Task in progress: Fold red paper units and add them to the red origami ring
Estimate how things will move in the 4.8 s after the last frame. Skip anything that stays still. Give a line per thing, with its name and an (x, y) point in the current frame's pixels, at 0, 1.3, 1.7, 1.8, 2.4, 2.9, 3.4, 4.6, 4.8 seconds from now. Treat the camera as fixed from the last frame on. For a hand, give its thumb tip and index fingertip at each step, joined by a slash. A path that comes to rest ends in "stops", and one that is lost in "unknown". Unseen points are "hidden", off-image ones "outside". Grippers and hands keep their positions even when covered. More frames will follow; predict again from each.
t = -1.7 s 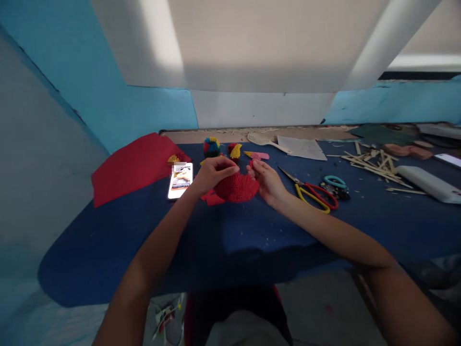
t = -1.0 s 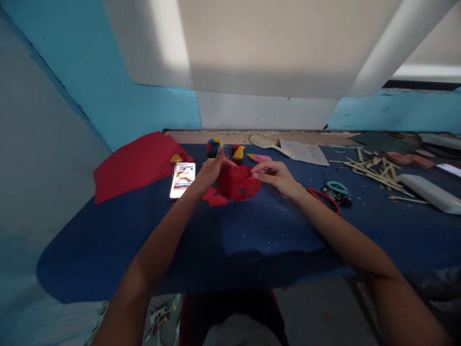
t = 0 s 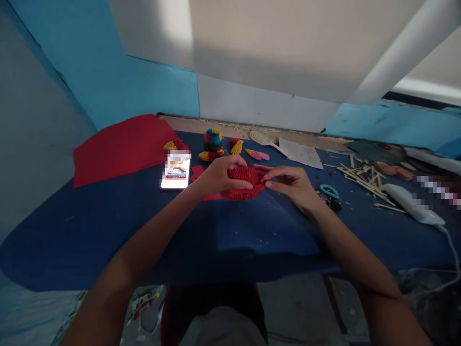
small folded red paper unit: (264, 181) (273, 176) (269, 177) (264, 178) (262, 170) (258, 173) stops
left hand: (254, 181)/(246, 172) (226, 137)/(247, 168) (248, 162)/(241, 174) (252, 177)/(239, 179) (254, 186)/(249, 180) (255, 185)/(247, 184) stops
right hand: (263, 185)/(263, 181) (273, 176)/(274, 174) (268, 179)/(269, 176) (263, 182)/(264, 179) (264, 171)/(265, 164) (260, 175)/(259, 168) (258, 178)/(256, 169) stops

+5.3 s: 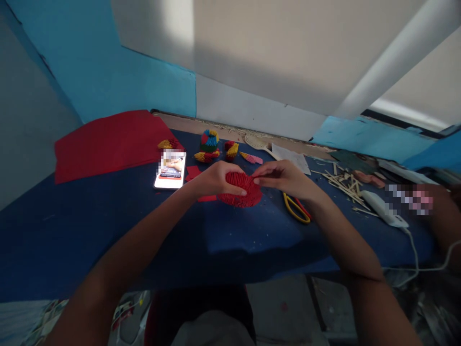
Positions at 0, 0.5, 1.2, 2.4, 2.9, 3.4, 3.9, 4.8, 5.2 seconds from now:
red origami ring: (240, 189) (240, 187) (241, 186) (232, 183) stops
small folded red paper unit: (253, 180) hidden hidden (259, 165) (248, 164) (246, 165) (246, 166) (241, 171) (241, 172)
left hand: (249, 193)/(247, 185) (248, 193)/(248, 183) (246, 190)/(246, 180) (240, 184)/(245, 172) (237, 179)/(242, 166) (240, 181)/(241, 164) (239, 181)/(241, 165) (239, 181)/(242, 162) (238, 181)/(240, 157)
right hand: (251, 185)/(251, 182) (250, 185)/(248, 175) (248, 186)/(245, 179) (260, 165)/(257, 163) (250, 164)/(248, 161) (247, 167)/(246, 164) (246, 166)/(247, 165) (240, 173)/(242, 172) (240, 175)/(242, 169)

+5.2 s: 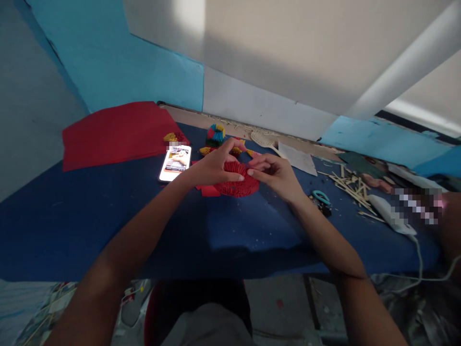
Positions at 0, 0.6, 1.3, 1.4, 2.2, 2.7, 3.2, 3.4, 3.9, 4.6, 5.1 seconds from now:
red origami ring: (237, 180) (236, 180) (233, 180) (233, 180) (232, 180) (231, 177) (227, 173) (226, 173) (228, 175) stops
small folded red paper unit: (248, 169) (252, 169) (256, 169) (256, 169) (313, 163) (252, 167) (241, 160) (240, 160) (263, 150) (249, 158) (252, 161)
left hand: (245, 178)/(247, 153) (240, 179)/(242, 163) (238, 177)/(238, 171) (238, 177)/(239, 171) (240, 179)/(240, 172) (237, 174)/(243, 164) (238, 155)/(236, 159) (238, 157)/(232, 162) (240, 165)/(235, 164) (242, 172)/(241, 156) (239, 169)/(239, 157)
right hand: (247, 172)/(249, 166) (254, 160)/(250, 160) unknown

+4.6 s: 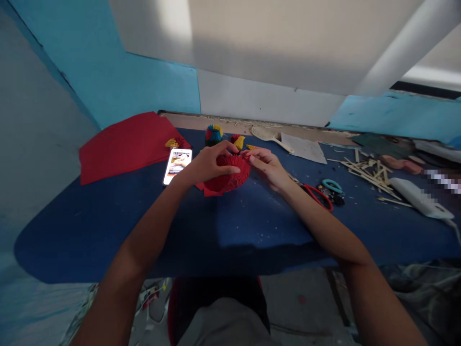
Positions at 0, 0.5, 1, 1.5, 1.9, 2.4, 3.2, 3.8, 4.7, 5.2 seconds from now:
small folded red paper unit: (245, 154) (249, 157) (248, 158) (249, 162) (249, 163) (248, 163) (249, 166) (250, 166) (248, 167) (243, 167)
left hand: (239, 169)/(237, 153) (236, 166)/(236, 154) (237, 168)/(240, 156) (239, 173)/(241, 161) stops
right hand: (249, 157)/(246, 157) (249, 155)/(247, 158) (250, 158)/(248, 155) (247, 163)/(244, 160) (248, 165)/(246, 160) (247, 165)/(245, 160) (249, 169)/(246, 166) (249, 169)/(247, 163) (248, 171)/(245, 168) (241, 172)/(244, 163)

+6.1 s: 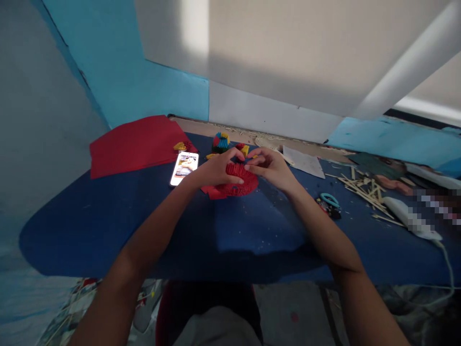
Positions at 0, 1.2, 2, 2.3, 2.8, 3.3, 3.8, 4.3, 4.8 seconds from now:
red origami ring: (237, 180) (242, 162) (238, 170) (237, 172) (238, 173) (253, 171) stops
small red paper rectangle: hidden (209, 186) (209, 186) (209, 186) (209, 186) (207, 187) (219, 188) stops
left hand: (243, 182)/(243, 163) (241, 157)/(234, 148) (238, 147)/(240, 154) (241, 154)/(238, 156) (237, 153)/(234, 156) (219, 187)/(217, 184) (223, 196)/(222, 192) (217, 194)/(220, 190) (219, 194)/(227, 191)
right hand: (243, 168)/(249, 160) (256, 162)/(252, 157) (252, 169)/(247, 162) (249, 169)/(247, 164) (250, 170)/(247, 164) (255, 184)/(253, 177) (279, 160)/(277, 157) (280, 159)/(279, 159) (264, 172)/(265, 165)

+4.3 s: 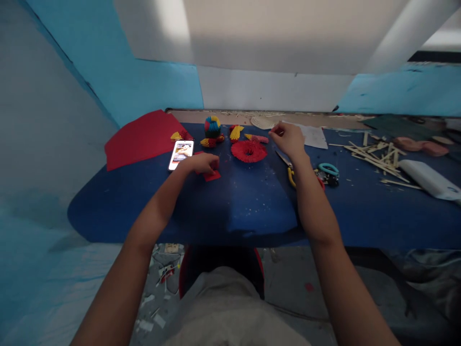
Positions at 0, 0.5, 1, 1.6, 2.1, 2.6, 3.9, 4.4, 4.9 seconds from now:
small red paper rectangle: (213, 166) (214, 167) (220, 164) (227, 143) (229, 151) (229, 147) (230, 148) (235, 146) (228, 144)
left hand: (211, 175)/(216, 171) (213, 174)/(220, 171) (219, 171)/(221, 170) (226, 146)/(222, 142) (234, 156)/(232, 148) (236, 149)/(230, 150) (231, 154)/(233, 149) (234, 151)/(232, 155) (226, 143)/(231, 142)
right hand: (270, 134)/(270, 135) (256, 150)/(258, 143) (257, 145)/(257, 142) (236, 152)/(231, 147) (236, 150)/(235, 152) (234, 150)/(236, 150) (230, 148)/(235, 148) (233, 142)/(235, 141) (234, 149)/(231, 144)

